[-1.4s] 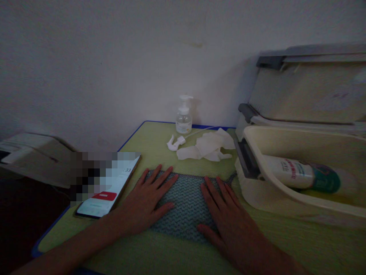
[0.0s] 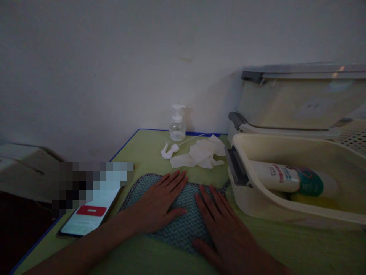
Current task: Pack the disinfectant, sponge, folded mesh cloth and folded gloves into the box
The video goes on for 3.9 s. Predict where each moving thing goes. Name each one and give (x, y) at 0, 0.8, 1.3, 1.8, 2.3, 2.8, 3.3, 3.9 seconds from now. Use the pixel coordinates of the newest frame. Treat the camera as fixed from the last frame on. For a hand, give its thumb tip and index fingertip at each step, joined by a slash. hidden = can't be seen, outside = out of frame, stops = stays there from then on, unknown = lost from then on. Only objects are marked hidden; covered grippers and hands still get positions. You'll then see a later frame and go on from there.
blue-green mesh cloth: (174, 212) (176, 211) (174, 212) (173, 212) (175, 210) (176, 209) (170, 208) (172, 200)
left hand: (187, 210)/(188, 179) (178, 205)/(184, 178) (172, 201)/(179, 177) (186, 223)/(191, 188) (183, 221)/(188, 188) (148, 216)/(154, 191) (136, 209)/(136, 179) (134, 167)/(134, 144)

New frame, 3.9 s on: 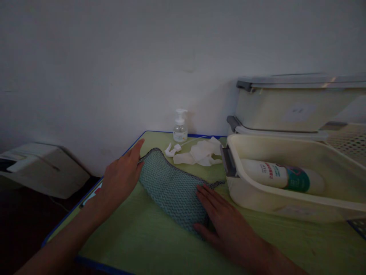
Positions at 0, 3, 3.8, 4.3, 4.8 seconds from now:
blue-green mesh cloth: (173, 190) (190, 203) (190, 201) (190, 206) (185, 202)
left hand: (142, 161)/(142, 142) (204, 235)/(197, 244) (193, 199)/(199, 201) (198, 217)/(200, 186) (189, 219)/(200, 189)

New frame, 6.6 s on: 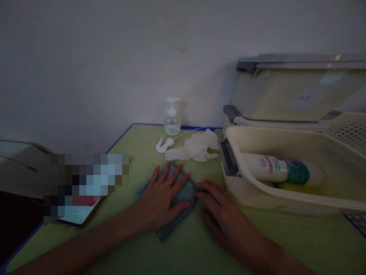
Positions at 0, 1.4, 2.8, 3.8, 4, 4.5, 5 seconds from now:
left hand: (187, 202)/(189, 175) (184, 207)/(192, 189) (180, 201)/(195, 198) (178, 193)/(188, 189) stops
right hand: (207, 207)/(194, 195) (206, 200)/(196, 203) (206, 201)/(190, 197) (196, 214)/(186, 199) (193, 218)/(186, 198) (192, 219)/(185, 199) (189, 220)/(183, 199)

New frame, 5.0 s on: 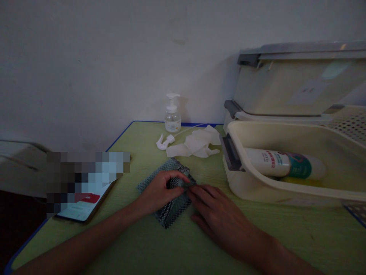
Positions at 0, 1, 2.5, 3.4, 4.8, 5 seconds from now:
blue-green mesh cloth: (167, 190) (166, 190) (168, 190) (167, 189) (178, 198) (180, 195)
left hand: (181, 189)/(190, 183) (183, 200)/(193, 179) (175, 211)/(194, 183) (196, 214)/(190, 178) (190, 206)/(189, 177) (190, 205)/(193, 175)
right hand: (192, 215)/(186, 195) (193, 216)/(184, 200) (201, 204)/(194, 202) (200, 202)/(189, 193) (199, 212)/(200, 221) (200, 213)/(199, 220)

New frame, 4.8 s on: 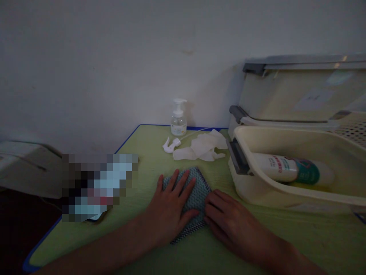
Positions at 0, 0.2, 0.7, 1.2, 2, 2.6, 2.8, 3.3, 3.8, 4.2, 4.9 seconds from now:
blue-green mesh cloth: (185, 201) (187, 198) (188, 196) (189, 195) (191, 186) (192, 205) (192, 208) (192, 208) (195, 206) stops
left hand: (198, 209)/(195, 180) (198, 208)/(200, 179) (193, 204)/(197, 192) (199, 231)/(195, 210) (184, 196)/(187, 202) (183, 200)/(179, 211) (184, 203)/(178, 210) (180, 197)/(176, 202) (181, 188)/(181, 192) (180, 188)/(181, 191) (182, 193)/(189, 194)
right hand: (207, 216)/(208, 224) (207, 216)/(207, 224) (210, 217)/(209, 220) (218, 210)/(208, 212) (216, 201)/(206, 202) (213, 204)/(207, 207) (212, 203)/(207, 205) (216, 204)/(211, 201) (215, 198)/(210, 198) (214, 198)/(209, 199) (212, 194)/(207, 197)

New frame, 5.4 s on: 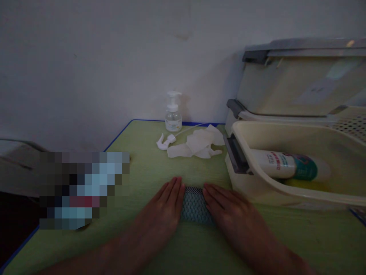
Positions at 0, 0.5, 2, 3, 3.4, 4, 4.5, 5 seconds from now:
left hand: (171, 201)/(184, 186) (166, 195)/(183, 186) (188, 224)/(191, 187) (188, 260)/(201, 200) (184, 264)/(202, 199) (190, 271)/(209, 205) (189, 261)/(197, 196) (185, 247)/(195, 194)
right hand: (217, 201)/(203, 193) (215, 200)/(204, 191) (193, 270)/(185, 203) (200, 249)/(196, 196) (200, 248)/(195, 196) (198, 249)/(191, 201) (201, 240)/(193, 196) (202, 242)/(193, 196)

